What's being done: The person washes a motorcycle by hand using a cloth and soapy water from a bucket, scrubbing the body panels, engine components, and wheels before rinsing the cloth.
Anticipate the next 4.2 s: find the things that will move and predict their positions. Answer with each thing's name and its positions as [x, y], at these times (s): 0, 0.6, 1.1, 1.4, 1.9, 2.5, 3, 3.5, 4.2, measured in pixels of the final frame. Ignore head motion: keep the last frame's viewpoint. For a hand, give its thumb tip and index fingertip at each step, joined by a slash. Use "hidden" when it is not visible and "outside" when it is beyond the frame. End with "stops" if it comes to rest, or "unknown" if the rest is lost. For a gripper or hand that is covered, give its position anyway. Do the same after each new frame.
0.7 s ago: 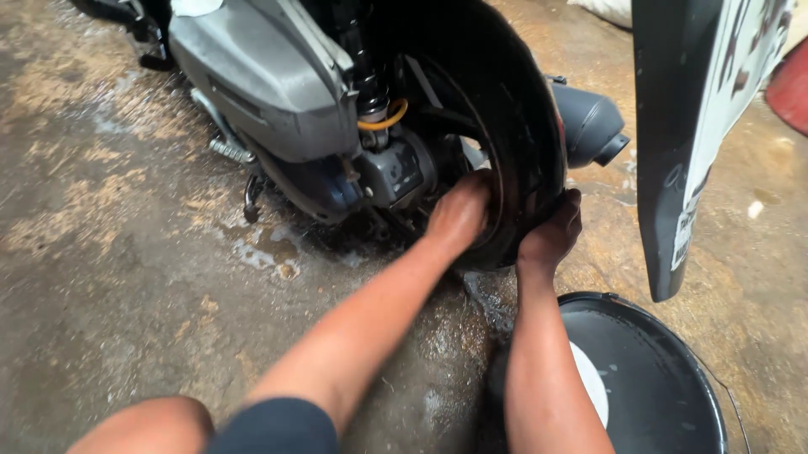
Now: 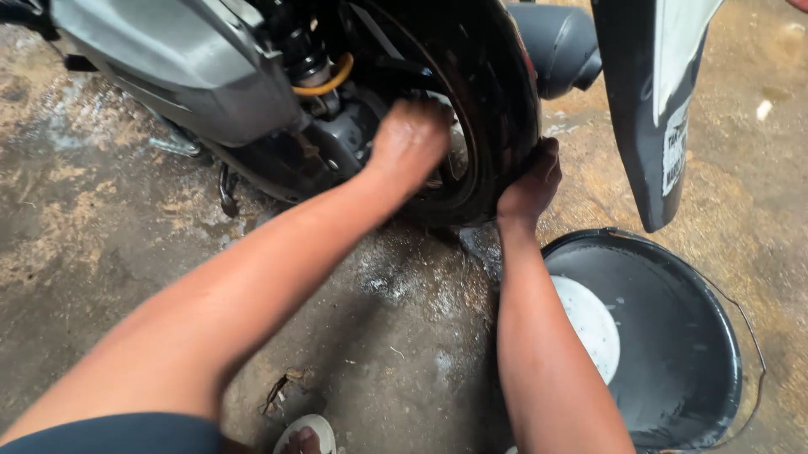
wet orange-red cloth: [437, 111] [446, 166] [411, 176] [419, 167] [429, 155] [432, 131] [425, 107] [437, 113] [397, 71]
black motorcycle rear wheel: [444, 95] [450, 90] [450, 90] [450, 90] [448, 72] [448, 72] [437, 74] stops
left hand: [435, 129]/[437, 122] [440, 187]/[442, 160] [414, 187]/[417, 188] [425, 166]/[420, 161] [427, 150]/[431, 143] [423, 32]/[422, 23] outside outside outside
right hand: [554, 145]/[526, 138] [543, 152]/[517, 149] [545, 161]/[521, 146] [545, 162]/[523, 149] [460, 177]/[452, 164] [422, 133]/[448, 114] [415, 126]/[441, 99] [439, 106]/[442, 101] [391, 106]/[372, 61]

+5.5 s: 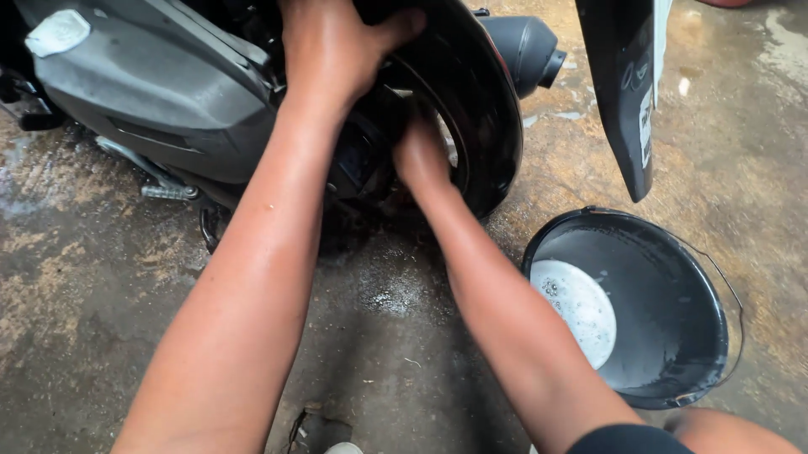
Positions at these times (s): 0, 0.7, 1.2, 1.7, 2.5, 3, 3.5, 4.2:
wet orange-red cloth: hidden [410, 136] [410, 162] [381, 115] [392, 103] [391, 107] hidden hidden
right hand: [406, 139]/[413, 107] [429, 122]/[414, 122] [437, 129]/[423, 126] [394, 162]/[395, 124] [389, 124]/[387, 84] [369, 121]/[371, 87] [393, 126]/[395, 80] [383, 115]/[401, 87]

